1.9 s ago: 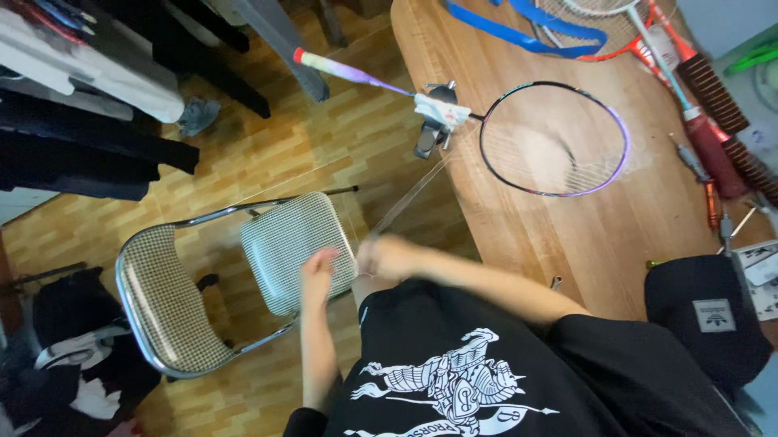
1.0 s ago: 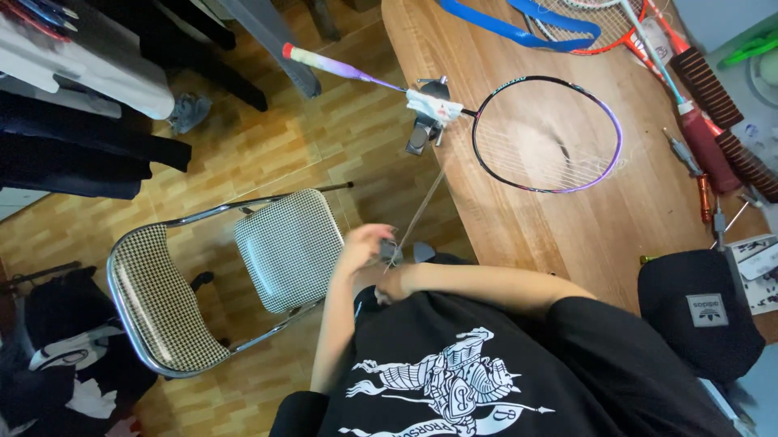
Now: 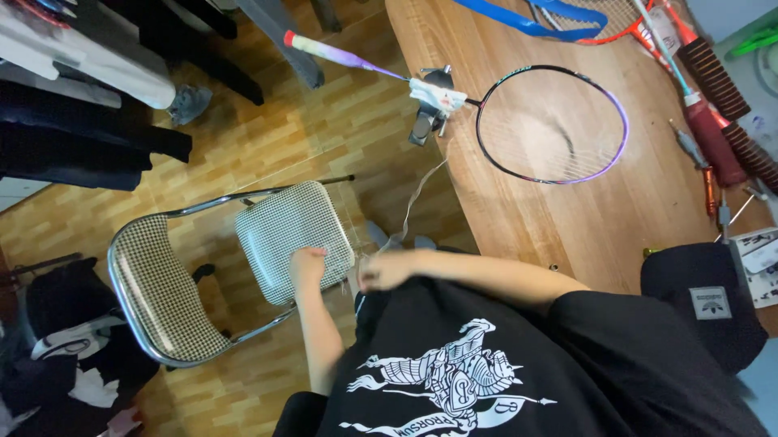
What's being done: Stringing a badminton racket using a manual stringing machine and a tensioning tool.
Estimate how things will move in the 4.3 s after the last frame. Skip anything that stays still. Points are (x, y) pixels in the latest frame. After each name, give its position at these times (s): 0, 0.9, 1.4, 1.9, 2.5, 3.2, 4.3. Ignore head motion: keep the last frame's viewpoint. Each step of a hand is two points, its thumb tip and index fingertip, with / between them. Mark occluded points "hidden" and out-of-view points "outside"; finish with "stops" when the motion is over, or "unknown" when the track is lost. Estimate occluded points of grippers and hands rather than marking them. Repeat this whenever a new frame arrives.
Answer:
white badminton string: (391, 240) (361, 257) (388, 264) (397, 259) (386, 247) (385, 229) (374, 247)
left hand: (317, 254)/(320, 253) (338, 249)/(349, 248) (393, 299)/(405, 282) (398, 301)/(406, 292) (368, 238)/(373, 226) (382, 238)/(388, 235) (356, 253)/(365, 256)
right hand: (368, 289)/(363, 290) (445, 204)/(463, 192) (391, 216)/(388, 221) (399, 283)/(397, 281) (424, 226)/(426, 216) (406, 212)/(409, 201) (436, 180)/(424, 180)

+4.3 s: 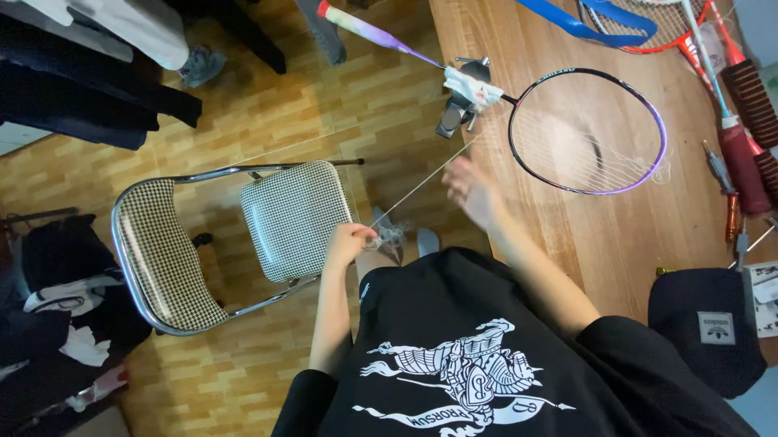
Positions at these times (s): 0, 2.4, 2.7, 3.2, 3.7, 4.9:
white badminton string: (387, 228) (362, 222) (368, 224) (367, 228) (366, 215) (382, 222)
left hand: (368, 232)/(376, 236) (326, 233)/(338, 231) (330, 229)/(339, 230) (324, 241)/(336, 240) (279, 264)/(275, 272) (333, 263)/(343, 264)

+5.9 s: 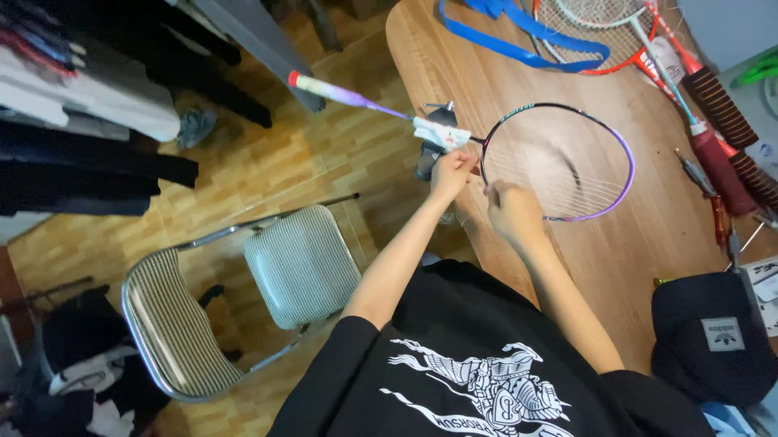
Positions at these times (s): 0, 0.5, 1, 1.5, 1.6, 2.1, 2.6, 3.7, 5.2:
white badminton string: (478, 177) (480, 153) (477, 137) (496, 138) (496, 138) (471, 167) (446, 186) (454, 194) (451, 195)
left hand: (473, 158)/(473, 162) (478, 156)/(483, 158) (468, 150)/(468, 139) (490, 137)/(492, 131) (492, 138)/(490, 133) (487, 136)/(489, 134) (480, 137)/(481, 139) (486, 142)/(487, 139) (485, 144)/(484, 140)
right hand: (494, 187)/(493, 190) (482, 133)/(486, 126) (486, 129)/(482, 126) (500, 130)/(500, 132) (503, 128)/(504, 130) (465, 179)/(465, 179) (468, 194)/(465, 186) (466, 221)/(459, 210) (463, 220)/(457, 213)

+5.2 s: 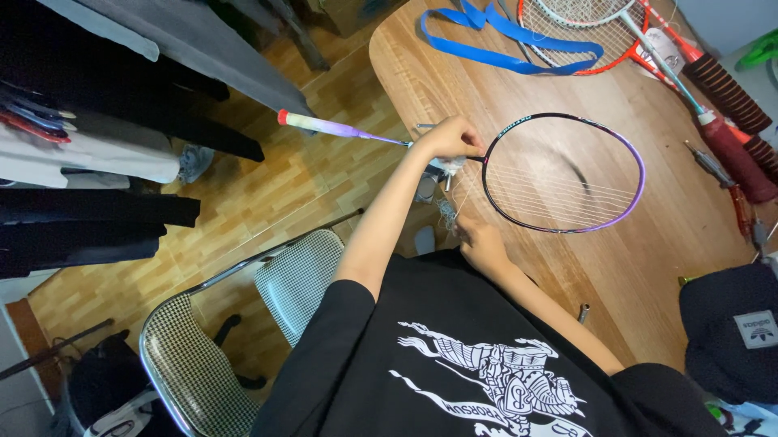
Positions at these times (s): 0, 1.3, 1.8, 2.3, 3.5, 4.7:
white badminton string: (451, 211) (451, 211) (452, 211) (468, 192) (558, 163) (615, 191)
left hand: (480, 155)/(479, 151) (482, 155)/(482, 149) (485, 157)/(481, 147) (490, 156)/(478, 146) (543, 162)/(539, 158) (604, 184)/(605, 179)
right hand: (465, 237)/(459, 230) (464, 235)/(458, 229) (466, 237)/(459, 231) (470, 207)/(481, 207) (572, 162)/(576, 163) (625, 194)/(631, 188)

